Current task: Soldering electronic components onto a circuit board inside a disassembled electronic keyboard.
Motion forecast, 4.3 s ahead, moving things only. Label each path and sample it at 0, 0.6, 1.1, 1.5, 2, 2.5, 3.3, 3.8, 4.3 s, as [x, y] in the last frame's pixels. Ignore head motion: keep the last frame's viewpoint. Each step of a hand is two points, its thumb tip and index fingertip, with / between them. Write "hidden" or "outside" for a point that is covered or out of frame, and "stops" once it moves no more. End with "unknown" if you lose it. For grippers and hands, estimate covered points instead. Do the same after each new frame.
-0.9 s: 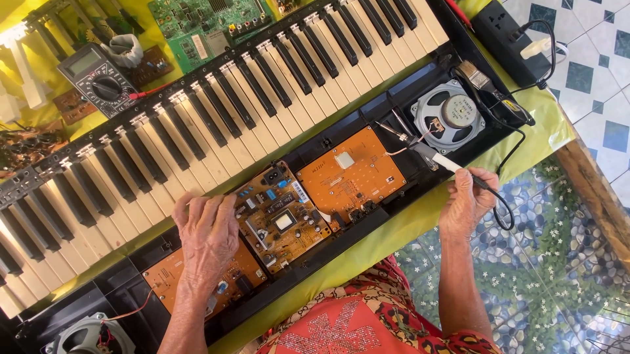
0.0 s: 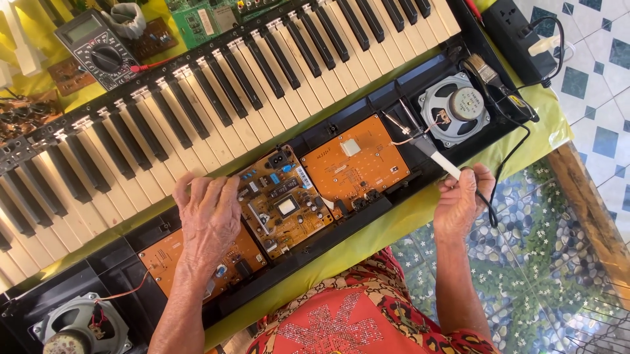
white-handled soldering iron: [438, 158] [423, 166] stops
right hand: [470, 170]/[477, 167] [433, 190]/[433, 206] [337, 184]/[332, 180] [288, 155]/[282, 141] [286, 145]/[282, 142] [293, 142]/[287, 139] [299, 146]/[301, 145] [297, 157]/[304, 155] [408, 175]/[424, 160]

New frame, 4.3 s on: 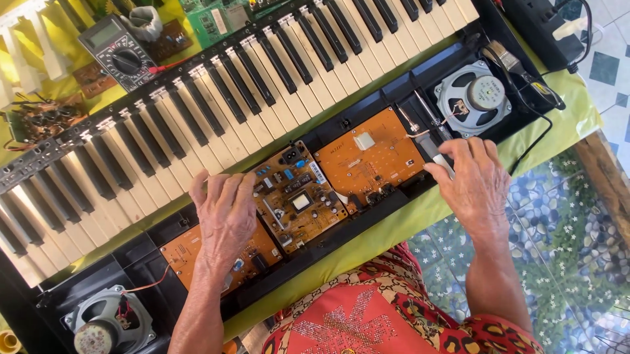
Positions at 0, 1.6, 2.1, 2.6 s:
left hand: [242, 188]/[254, 180] [231, 185]/[239, 172] stops
right hand: [428, 168]/[445, 153] [476, 87]/[466, 80] [301, 138]/[293, 130] [280, 143]/[273, 135]

